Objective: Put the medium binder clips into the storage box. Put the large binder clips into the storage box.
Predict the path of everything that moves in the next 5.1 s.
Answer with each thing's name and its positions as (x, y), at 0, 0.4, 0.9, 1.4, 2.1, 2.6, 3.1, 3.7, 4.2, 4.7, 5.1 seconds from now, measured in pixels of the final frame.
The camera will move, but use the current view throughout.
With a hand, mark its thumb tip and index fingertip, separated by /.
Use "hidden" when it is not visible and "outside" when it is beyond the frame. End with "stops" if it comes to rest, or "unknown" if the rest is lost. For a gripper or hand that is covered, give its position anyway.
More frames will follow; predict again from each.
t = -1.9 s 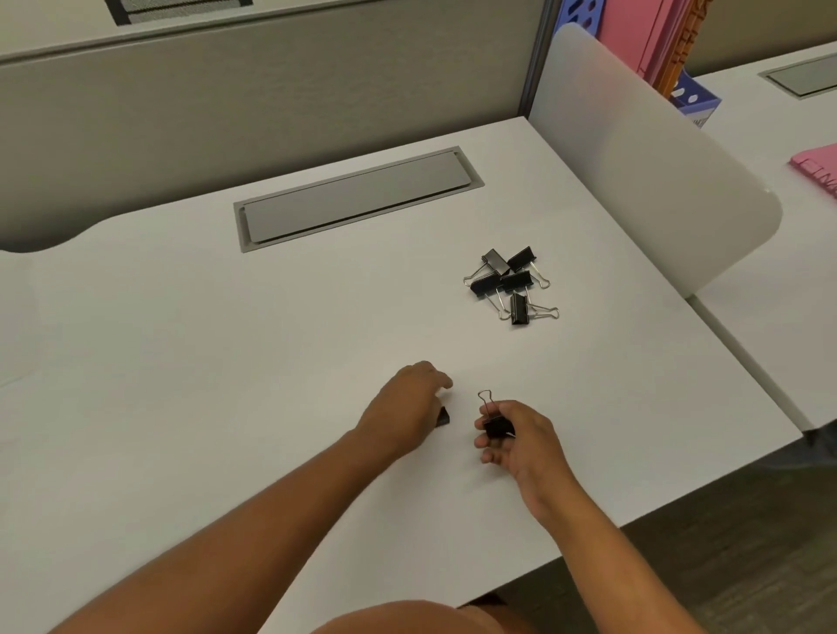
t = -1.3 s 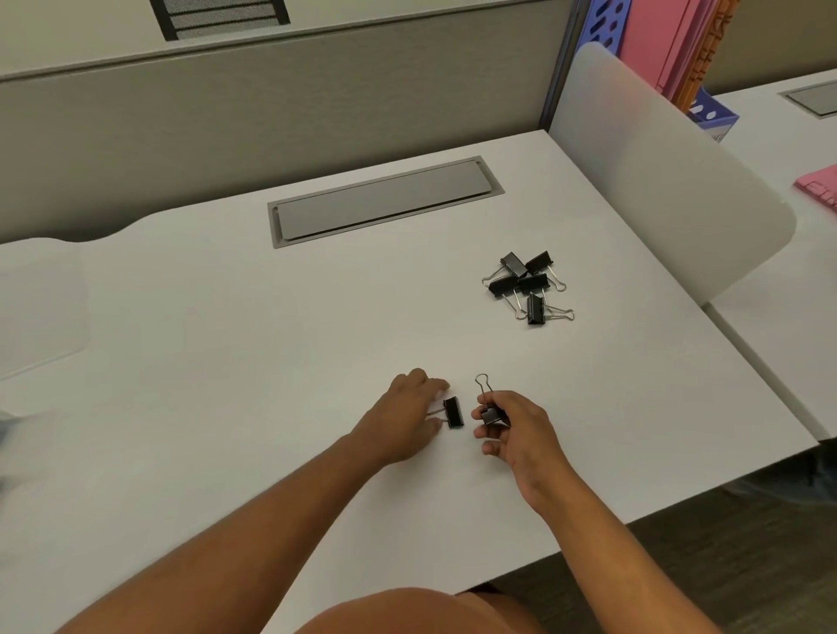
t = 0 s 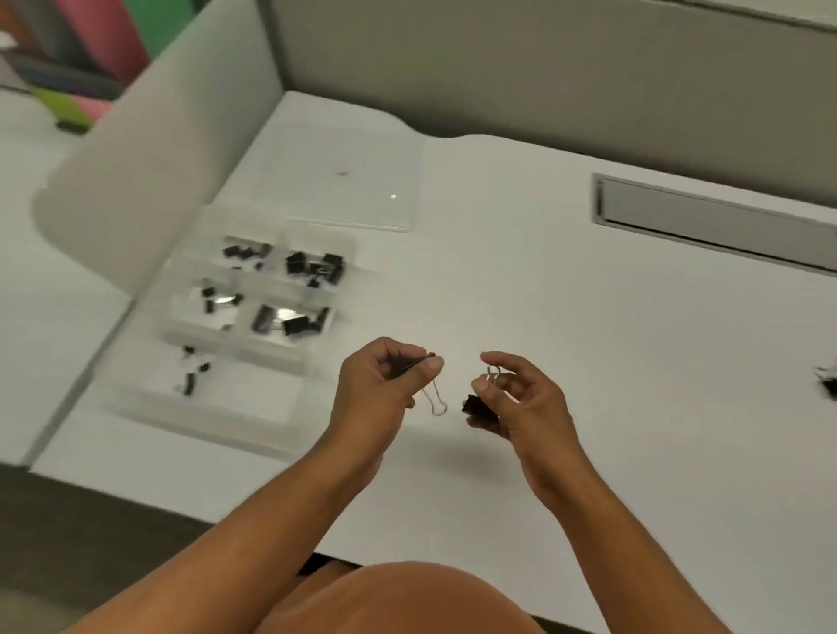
medium black binder clip: (418, 366) (248, 336) (222, 302) (266, 293) hidden hidden hidden hidden hidden hidden hidden
medium black binder clip: (480, 408) (289, 317) (284, 315) (285, 313) hidden hidden hidden hidden hidden hidden hidden
large black binder clip: outside outside outside outside outside outside outside outside outside outside (628, 327)
large black binder clip: outside outside outside outside outside outside outside outside outside outside (687, 353)
left hand: (437, 360)/(425, 360) (262, 338)/(238, 329) (239, 305)/(219, 283) (278, 294)/(268, 282) (349, 318)/(354, 293) (656, 398)/(674, 368) (836, 470)/outside outside (829, 396)/outside outside (654, 332)/(637, 317)
right hand: (476, 380)/(484, 354) (294, 291)/(290, 288) (298, 304)/(292, 301) (290, 294)/(285, 290) (373, 321)/(358, 315) (681, 398)/(674, 384) outside outside outside outside (695, 344)/(700, 342)

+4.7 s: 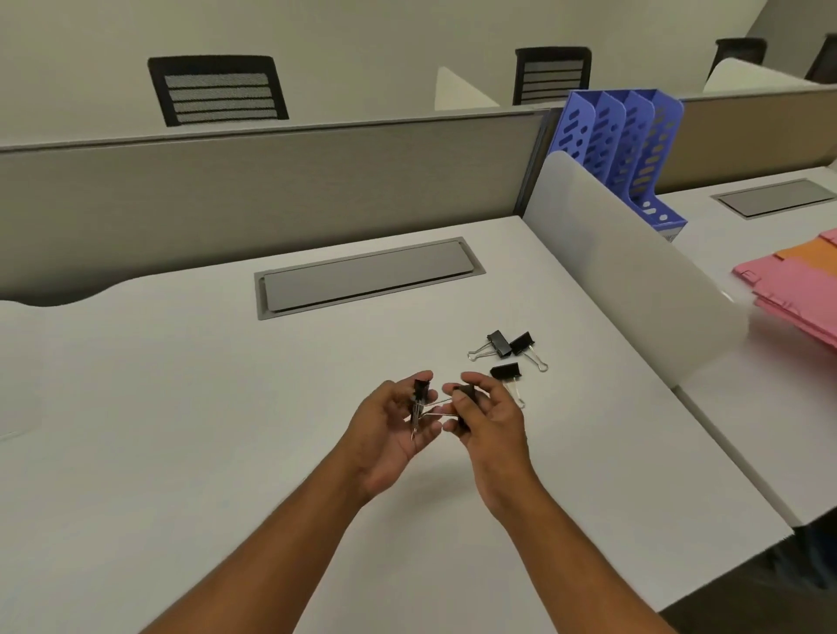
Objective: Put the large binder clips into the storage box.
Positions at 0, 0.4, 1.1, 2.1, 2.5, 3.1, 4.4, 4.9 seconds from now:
large black binder clip: (420, 396) (173, 465) outside outside outside stops
large black binder clip: (464, 403) (243, 456) outside outside stops
large black binder clip: (505, 373) (505, 373) (505, 373) (505, 373) (505, 373) (505, 373) (482, 381) (343, 425)
large black binder clip: (522, 344) (522, 344) (522, 344) (522, 344) (522, 344) (522, 344) (530, 377) (392, 412)
left hand: (418, 393)/(437, 380) (187, 461)/(190, 444) outside outside (89, 580)/(101, 573) (493, 429)/(485, 391) (492, 400)/(491, 362) (343, 419)/(359, 409)
right hand: (457, 395)/(461, 376) (212, 460)/(244, 443) outside outside (138, 567)/(122, 577) (520, 416)/(510, 408) (527, 376)/(521, 364) (387, 411)/(382, 389)

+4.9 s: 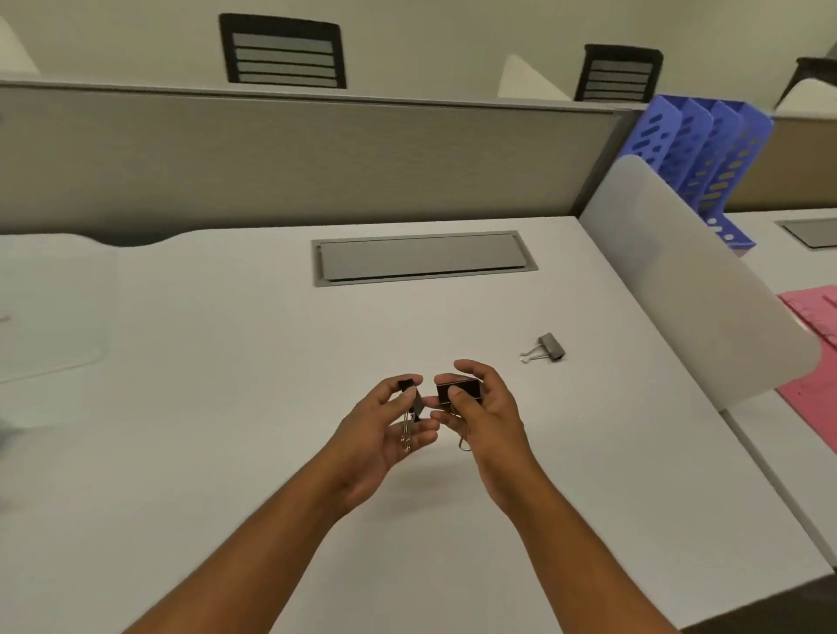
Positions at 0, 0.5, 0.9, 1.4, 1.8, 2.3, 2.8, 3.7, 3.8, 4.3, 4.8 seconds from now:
large black binder clip: (411, 397) outside outside outside hidden hidden hidden hidden hidden hidden hidden
large black binder clip: (459, 392) outside outside hidden hidden hidden hidden hidden hidden hidden hidden
large black binder clip: (551, 346) (551, 346) (551, 346) (551, 346) (551, 346) (551, 346) (545, 339) (143, 486) (37, 524) outside outside
left hand: (414, 391)/(427, 384) outside outside outside (100, 539)/(98, 501) (420, 500)/(394, 407) (420, 498)/(392, 407) (120, 505)/(131, 488) (5, 543)/(6, 516) outside outside
right hand: (457, 390)/(453, 368) outside outside outside (174, 495)/(145, 493) (461, 449)/(451, 432) (510, 351)/(530, 345) (130, 496)/(138, 470) (11, 536)/(11, 517) outside outside

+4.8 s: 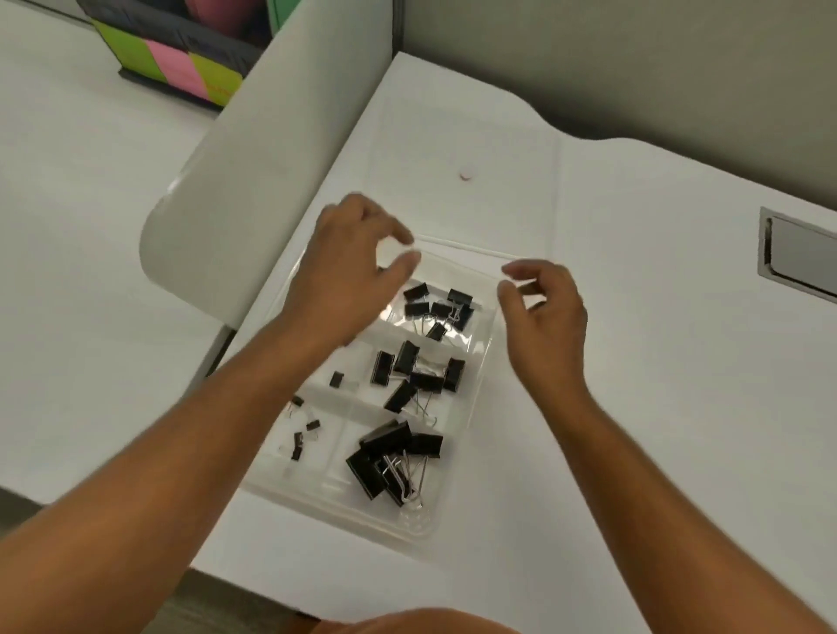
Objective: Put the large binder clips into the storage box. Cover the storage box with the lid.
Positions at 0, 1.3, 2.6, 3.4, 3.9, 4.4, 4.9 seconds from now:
clear plastic lid: (464, 178) (684, 248) (371, 351) (374, 366) (372, 366) (377, 371) (380, 365)
left hand: (415, 252)/(409, 241) (563, 292)/(665, 307) (244, 369)/(240, 336) (245, 378)/(245, 331) (268, 326)/(259, 280) (349, 206)/(354, 229) (340, 199)/(342, 215)
right hand: (506, 283)/(505, 268) outside/(793, 269) (420, 429)/(461, 410) (428, 447)/(469, 411) (450, 416)/(482, 388) (505, 274)/(487, 307) (503, 266)/(487, 297)

